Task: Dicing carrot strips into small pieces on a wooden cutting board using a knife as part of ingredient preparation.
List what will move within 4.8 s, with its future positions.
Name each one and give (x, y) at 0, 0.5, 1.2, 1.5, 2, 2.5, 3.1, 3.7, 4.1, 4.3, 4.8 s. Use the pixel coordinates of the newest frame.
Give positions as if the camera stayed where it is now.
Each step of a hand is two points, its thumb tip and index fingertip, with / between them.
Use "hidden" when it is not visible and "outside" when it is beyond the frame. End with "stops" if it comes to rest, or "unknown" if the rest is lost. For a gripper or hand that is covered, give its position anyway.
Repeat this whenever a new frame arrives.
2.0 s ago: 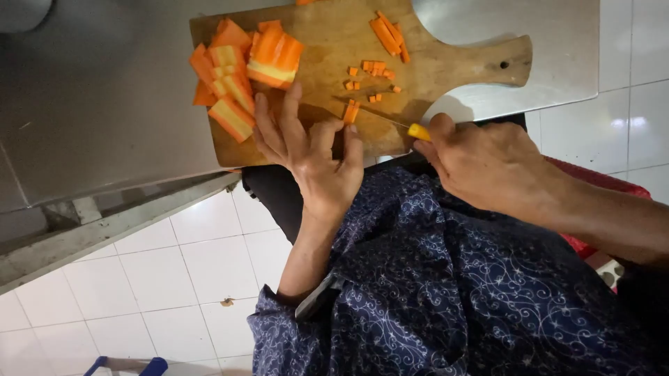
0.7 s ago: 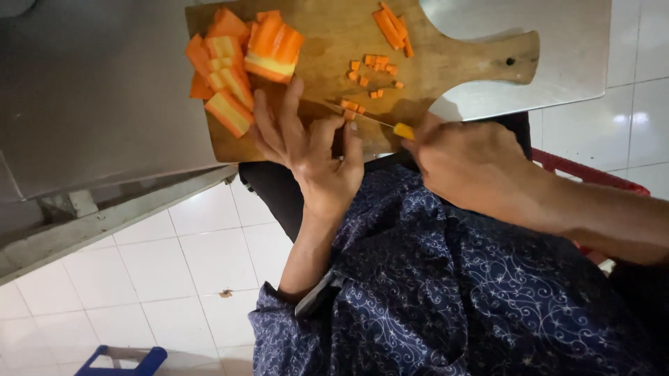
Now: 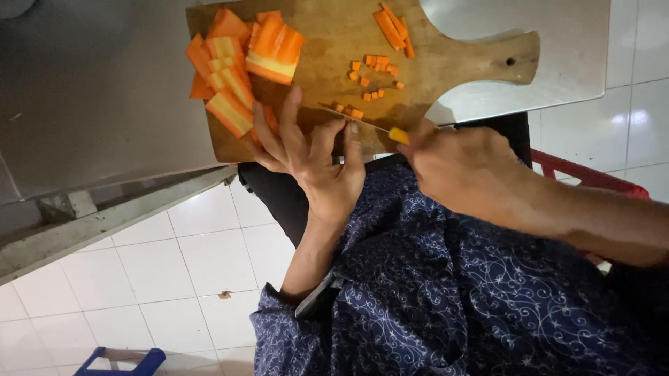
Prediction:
yellow-handled knife: (380, 128) (386, 134) (406, 95) (398, 131) (392, 137) (408, 103) (408, 101) (413, 117) (416, 107) (416, 108) (412, 111)
bunch of carrot strips: (390, 29) (390, 29) (390, 29) (390, 29) (382, 22) (357, 97) (348, 92) (354, 100) (358, 103) stops
tapered carrot strip: hidden hidden hidden hidden hidden hidden (339, 91) (327, 81) stops
left hand: (350, 122)/(346, 131) (350, 122)/(347, 133) (361, 92)/(357, 87) (354, 52)/outside (364, 34)/(357, 26) (352, 109)/(339, 117) (331, 101)/(327, 112) (348, 112)/(342, 116) (354, 118)/(350, 127) (352, 109)/(349, 118) (355, 117)/(353, 115)
right hand: (416, 150)/(432, 149) (405, 159)/(432, 148) (427, 125)/(446, 126) (418, 158)/(428, 154) (409, 158)/(431, 151) (429, 129)/(454, 129) (425, 129)/(452, 125) (433, 144)/(458, 143) (438, 133)/(462, 135) (437, 134)/(461, 134) (433, 137)/(456, 134)

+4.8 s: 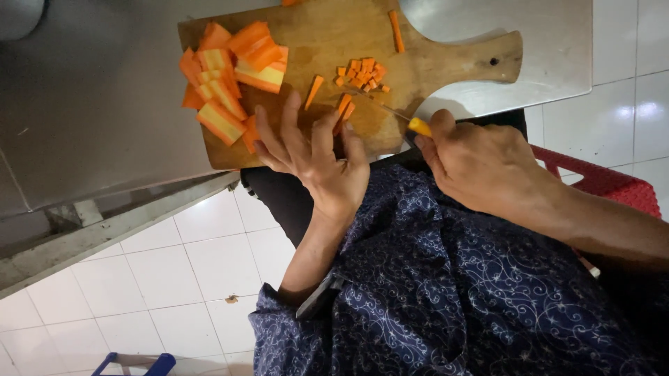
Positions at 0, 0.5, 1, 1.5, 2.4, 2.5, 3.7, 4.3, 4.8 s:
yellow-handled knife: (399, 116) (396, 125) (387, 115) (395, 126) (394, 126) (393, 126) (401, 121) (386, 127) (387, 137)
left hand: (342, 123)/(340, 122) (341, 126)/(343, 120) (341, 121)/(346, 119) (347, 118)/(344, 115) (353, 111)/(352, 121) (353, 111)/(353, 119) (345, 126)/(338, 131) (344, 121)/(347, 125) (346, 121)/(349, 129)
right hand: (420, 140)/(443, 136) (416, 148)/(440, 148) (405, 141)/(424, 138) (414, 149)/(441, 148) (411, 152)/(437, 149) (412, 154)/(435, 151) (422, 147)/(447, 151) (407, 148)/(429, 153) (406, 159)/(435, 164)

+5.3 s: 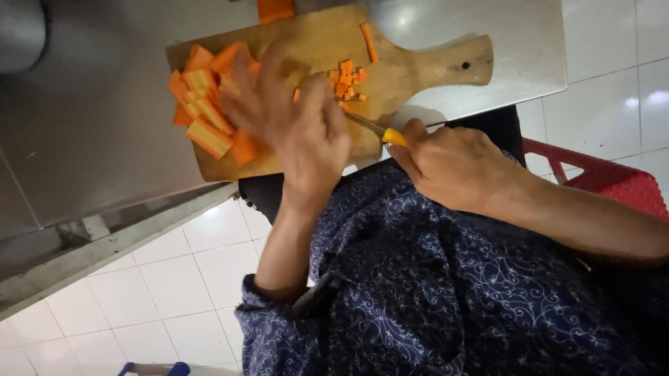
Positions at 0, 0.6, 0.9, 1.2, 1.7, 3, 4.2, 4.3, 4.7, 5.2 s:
yellow-handled knife: (374, 128) (377, 126) (369, 145) (375, 118) (380, 136) (373, 131) (359, 120) (362, 127) (363, 141) (358, 145)
long thin carrot strip: (369, 42) (325, 79) (299, 101) (295, 106) (314, 114) (322, 120) (315, 130) (317, 131) stops
tapered carrot strip: (297, 95) hidden hidden hidden (318, 118) (328, 120) hidden hidden hidden hidden
left hand: (326, 96)/(328, 94) (339, 66)/(343, 43) (295, 124)/(291, 127) (297, 111)/(280, 105) (317, 128)/(312, 129) (321, 138)/(320, 142) (316, 131)/(319, 146) (319, 132)/(321, 144) (321, 154)/(322, 139) (316, 143)/(318, 145)
right hand: (391, 152)/(417, 145) (395, 147)/(416, 141) (389, 165)/(407, 158) (395, 142)/(419, 133) (400, 159)/(427, 154) (394, 155)/(416, 151) (381, 145)/(394, 138) (379, 151)/(399, 131) (381, 164)/(406, 155) (378, 168)/(406, 156)

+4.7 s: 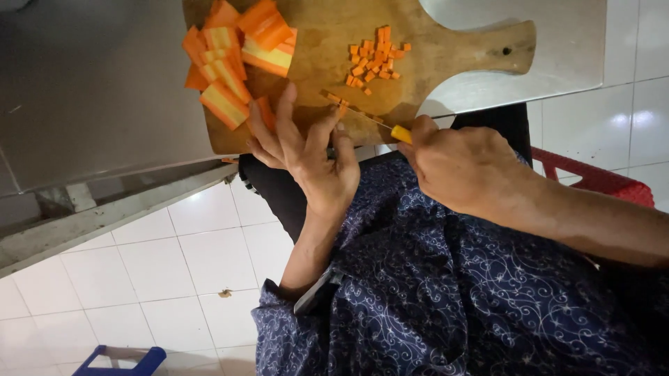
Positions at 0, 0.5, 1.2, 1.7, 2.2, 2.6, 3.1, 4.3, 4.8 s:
yellow-handled knife: (384, 125) (379, 128) (383, 117) (383, 119) (414, 81) (356, 60) (344, 90) (324, 176) (327, 182)
pile of diced carrot: (375, 59) (375, 59) (375, 59) (375, 59) (375, 59) (375, 59) (358, 70) (356, 158) (359, 164)
left hand: (341, 134)/(344, 118) (335, 122)/(339, 125) (323, 115)/(327, 111) (379, 137)/(390, 100) (304, 135)/(306, 132) (373, 148)/(410, 156) (368, 147)/(419, 148) (353, 132)/(383, 128) (352, 144)/(385, 130)
right hand: (402, 150)/(427, 143) (398, 155)/(428, 144) (411, 130)/(437, 122) (417, 134)/(433, 110) (466, 98)/(459, 84) (375, 82)/(365, 35) (406, 97)/(358, 52) (355, 151)/(351, 138) (371, 166)/(337, 139)

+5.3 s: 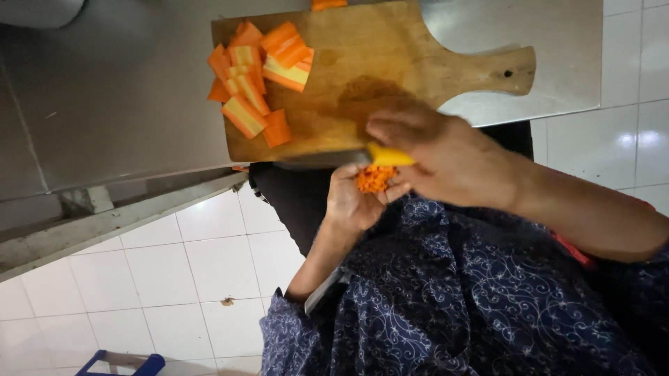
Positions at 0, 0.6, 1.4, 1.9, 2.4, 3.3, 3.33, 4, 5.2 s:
yellow-handled knife: (355, 158) (461, 92) (430, 92) (422, 102) (427, 102) (426, 107) stops
pile of diced carrot: (374, 180) outside hidden hidden hidden hidden hidden hidden hidden
ridged carrot slice: (285, 45) (288, 47) (292, 50) (352, 94) (346, 82) (320, 86) (317, 86) (327, 87) (283, 65)
yellow-striped carrot slice: (286, 73) (286, 73) (326, 92) (354, 105) (355, 97) (349, 93) (349, 93) (345, 92) (357, 89)
plain orange carrot slice: hidden hidden hidden hidden hidden hidden hidden (355, 105) (369, 105)
left hand: (357, 150)/(392, 153) outside (308, 56)/(285, 24) (353, 113)/(348, 86) (357, 102)/(339, 83) (320, 109)/(317, 93) (315, 109)/(312, 94) (319, 103)/(320, 103) (346, 101)/(345, 94)
right hand: (410, 149)/(369, 132) (487, 137)/(476, 112) (456, 133)/(459, 134) (446, 146)/(446, 134) (451, 146)/(454, 139) (450, 145)/(447, 143) (450, 145)/(447, 143) (450, 147)/(451, 148) (450, 145)/(456, 151)

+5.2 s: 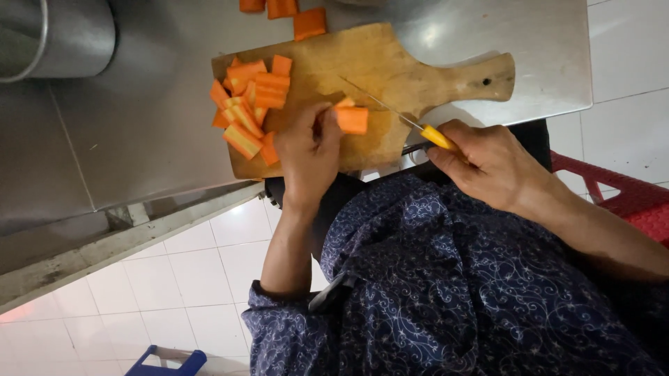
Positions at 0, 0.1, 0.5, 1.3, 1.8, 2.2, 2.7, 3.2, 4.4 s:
yellow-handled knife: (410, 121) (410, 121) (410, 124) (409, 124) (412, 124) (411, 133) (406, 141) stops
yellow-striped carrot slice: (343, 106) (334, 101) (323, 100) (361, 114) (303, 108) stops
plain orange carrot slice: (352, 120) (353, 117) (343, 108) (369, 119) (369, 119) (368, 116) (371, 117) (374, 117) (365, 122)
left hand: (331, 118)/(330, 112) (328, 106)/(322, 103) (334, 104)/(327, 105) (340, 118)/(338, 106) (348, 121)/(331, 104) (375, 136)/(368, 115) (379, 130)/(370, 115) (377, 128)/(370, 116) (372, 136)/(363, 121)
right hand: (432, 153)/(441, 158) (431, 154)/(441, 158) (430, 154)/(437, 155) (437, 150)/(430, 141) (439, 156)/(442, 146) (433, 163)/(446, 154) (432, 164)/(444, 164) (428, 163)/(440, 167) (422, 163)/(443, 162)

